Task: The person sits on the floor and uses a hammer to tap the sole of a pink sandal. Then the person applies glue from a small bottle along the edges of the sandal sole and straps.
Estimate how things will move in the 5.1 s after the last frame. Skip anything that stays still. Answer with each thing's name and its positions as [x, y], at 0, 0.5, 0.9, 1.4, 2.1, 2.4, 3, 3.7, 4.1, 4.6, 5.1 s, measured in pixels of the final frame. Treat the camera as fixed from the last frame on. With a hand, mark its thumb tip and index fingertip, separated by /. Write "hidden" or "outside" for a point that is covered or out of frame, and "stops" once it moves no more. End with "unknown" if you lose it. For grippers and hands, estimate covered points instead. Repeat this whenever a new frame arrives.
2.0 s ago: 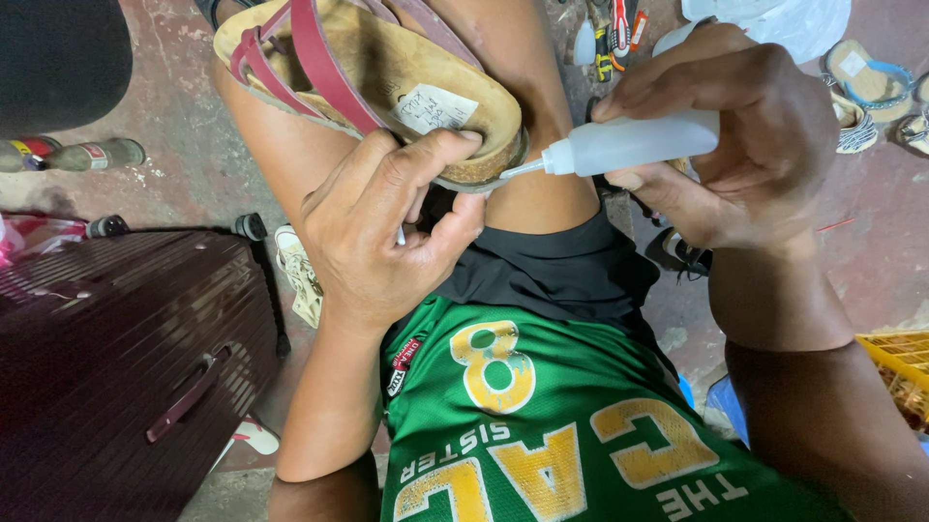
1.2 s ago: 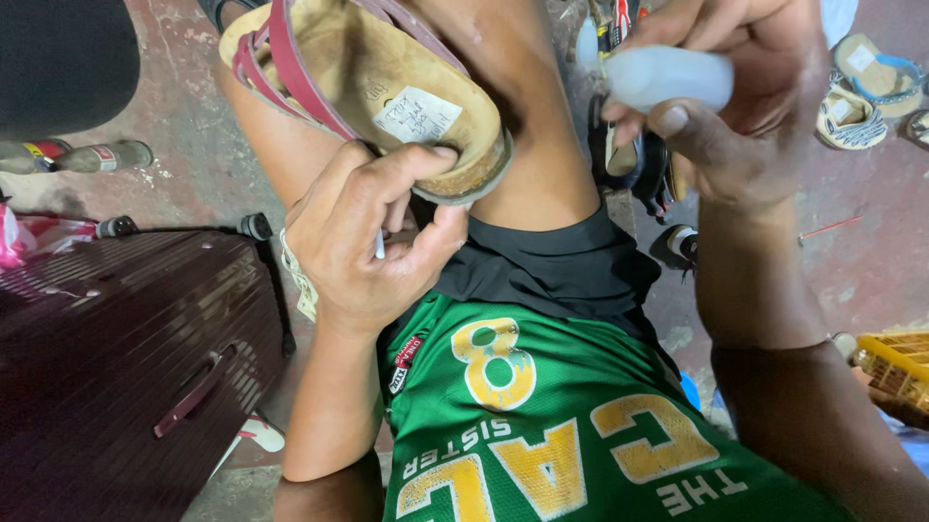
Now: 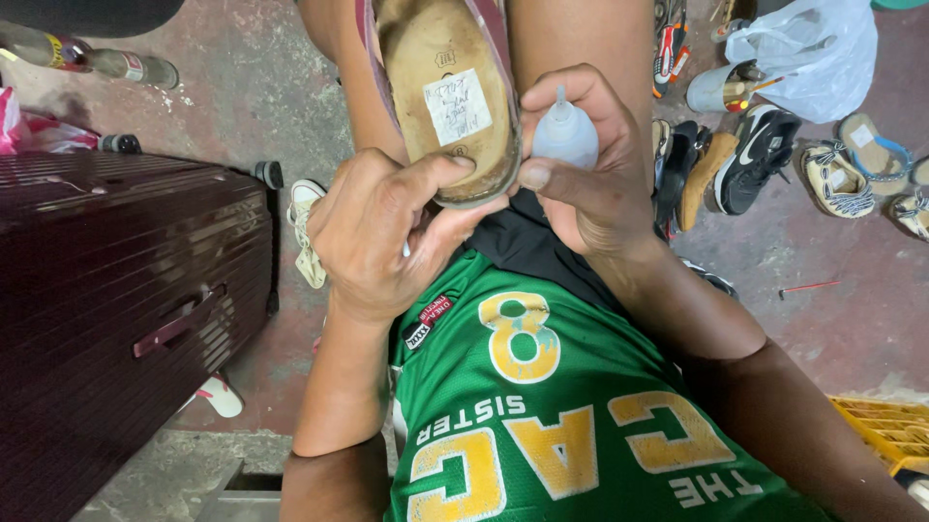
pink-strapped cork sandal: [443, 75] [394, 98] [360, 107] [349, 110] [379, 99] [383, 88] [370, 95] [348, 66] [364, 44] [371, 90] [357, 100]
small translucent glue bottle: [565, 136] [505, 159] [466, 169] [450, 154] [474, 127] [480, 124] [482, 124] [534, 100] [549, 82] [523, 81] [501, 70]
small white bottle cap: [406, 249] hidden hidden hidden [373, 249] [381, 244] [404, 218] [427, 190] [408, 161] [379, 116] [341, 58]
left hand: [499, 203]/[453, 165] [445, 206]/[400, 177] [405, 209]/[361, 186] [401, 206]/[353, 189] [409, 192]/[402, 175] [412, 193]/[408, 177] [417, 169]/[421, 168] [452, 139]/[459, 147] [379, 177]/[411, 144] [443, 91]/[429, 60] [404, 87]/[401, 71]
right hand: [526, 174]/[538, 105] [475, 197]/[477, 134] [442, 205]/[436, 142] [429, 187]/[430, 129] [452, 166]/[459, 112] [456, 161]/[460, 109] [460, 156]/[467, 110] [495, 120]/[522, 79] [504, 104]/[539, 56] [478, 106]/[511, 59] [458, 105]/[486, 49]

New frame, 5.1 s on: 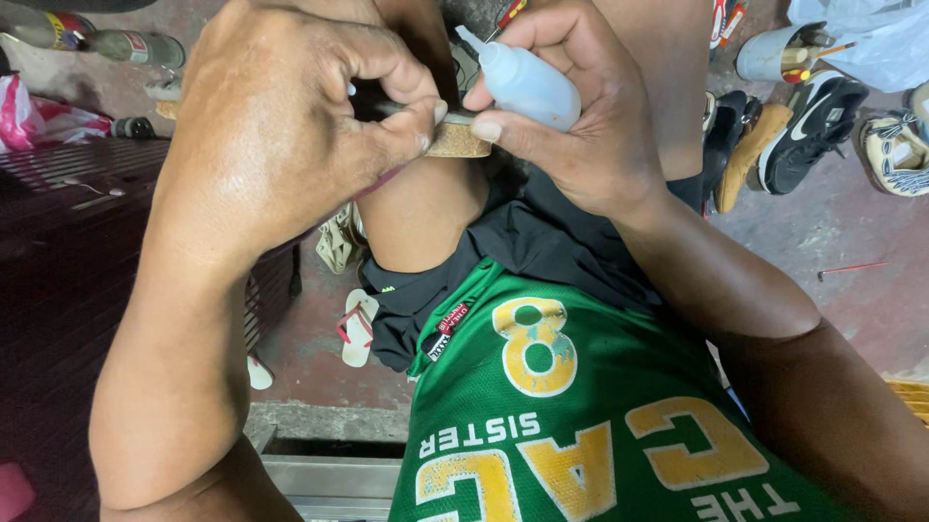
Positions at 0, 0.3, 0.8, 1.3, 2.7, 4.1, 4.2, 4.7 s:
pink-strapped cork sandal: [370, 128] [366, 125] [354, 149] [355, 147] [360, 139] [365, 140] stops
small translucent glue bottle: [527, 84] [525, 81] [544, 113] [548, 118] [524, 116] [523, 123] [524, 121] [566, 95]
small white bottle cap: [351, 88] [360, 92] [312, 67] [323, 50] [346, 33] [359, 31] [358, 30] [351, 27]
left hand: [421, 115]/[417, 98] [425, 119]/[420, 90] [394, 111]/[384, 100] [401, 103]/[390, 110] [407, 93]/[398, 98] [413, 92]/[404, 91] [413, 91]/[404, 90] [405, 86]/[397, 84]
right hand: [479, 123]/[511, 61] [480, 119]/[505, 49] [526, 134]/[550, 82] [521, 136]/[554, 91] [512, 121]/[529, 91] [516, 123]/[529, 96] [519, 124]/[530, 96] [542, 117]/[586, 59]

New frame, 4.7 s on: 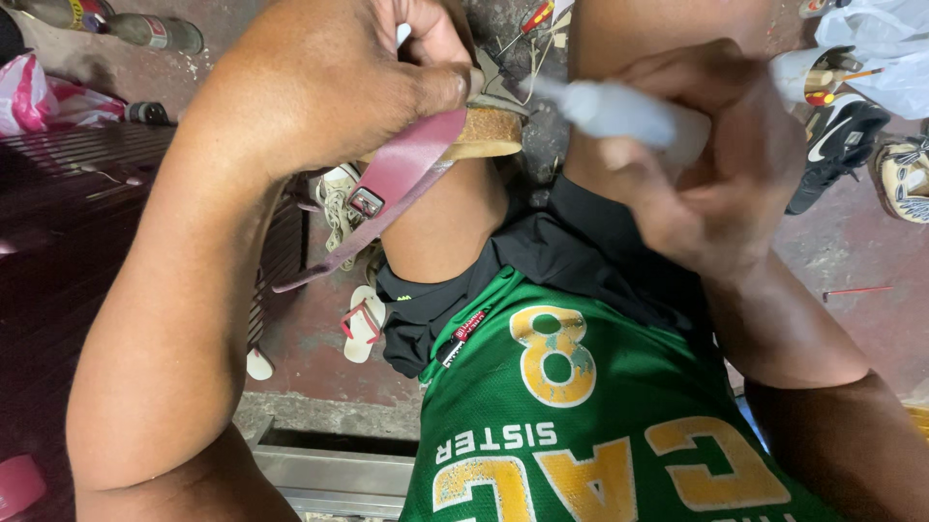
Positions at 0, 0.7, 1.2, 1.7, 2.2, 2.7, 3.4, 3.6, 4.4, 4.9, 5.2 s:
pink-strapped cork sandal: [409, 145] [414, 118] [392, 104] [406, 114] [443, 120] [468, 124] [455, 128] [456, 135] [391, 187] [447, 152] [414, 159]
small translucent glue bottle: [624, 116] [568, 84] [570, 84] [568, 92] [577, 90] [580, 90] [565, 87] [556, 90] [530, 15] outside outside
small white bottle cap: [402, 33] [383, 11] hidden hidden hidden [432, 127] [399, 128] [389, 136] [192, 184] [205, 171] [212, 164]
left hand: [452, 96]/[443, 93] [455, 36]/[455, 42] [484, 131]/[453, 70] [481, 143]/[479, 79] [503, 149]/[497, 83] [506, 140]/[492, 92] [496, 153]/[495, 83] [489, 158]/[470, 95] [366, 147]/[279, 95] [459, 102]/[298, 127] [402, 138]/[317, 47]
right hand: [596, 137]/[650, 81] [509, 136]/[567, 36] [507, 138]/[563, 42] [502, 148]/[557, 56] [508, 151]/[563, 52] [510, 146]/[564, 56] [493, 152]/[548, 53] [484, 156]/[538, 52] [449, 161]/outside [499, 107]/outside [467, 130]/outside

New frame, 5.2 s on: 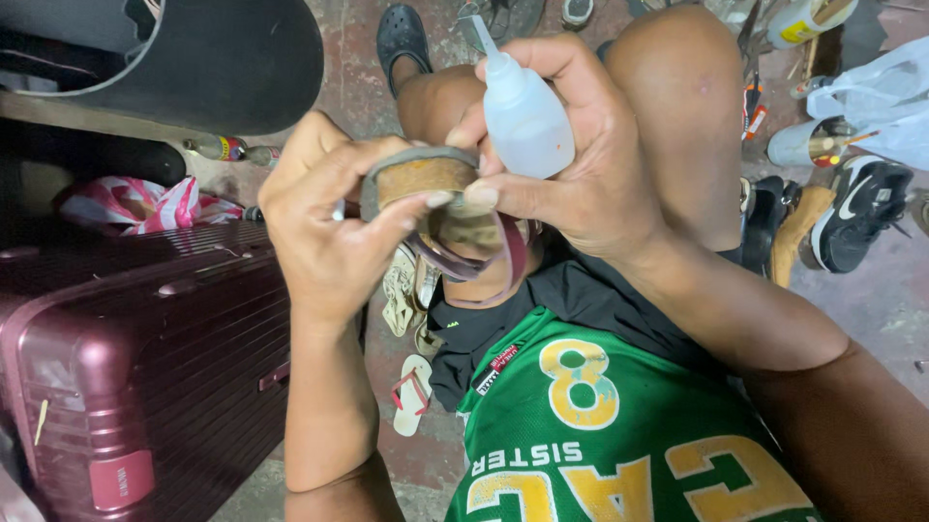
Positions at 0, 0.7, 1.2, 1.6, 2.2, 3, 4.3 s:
pink-strapped cork sandal: [447, 206] [378, 253] [382, 238] [411, 215] [426, 210] [436, 210] [415, 220]
small translucent glue bottle: [525, 116] [422, 171] [413, 145] [426, 136] [437, 124] [441, 122] [424, 148]
small white bottle cap: [338, 212] [248, 261] [255, 244] [292, 210] [302, 200] [310, 198] [268, 204]
left hand: [441, 195]/[396, 150] [358, 269]/[309, 222] [369, 252]/[316, 202] [413, 230]/[354, 184] [422, 229]/[365, 179] [432, 233]/[375, 175] [353, 231]/[325, 181]
right hand: [477, 187]/[506, 81] [398, 217]/[399, 156] [387, 201]/[387, 135] [394, 182]/[380, 114] [408, 174]/[397, 112] [406, 173]/[403, 112] [411, 186]/[393, 138]

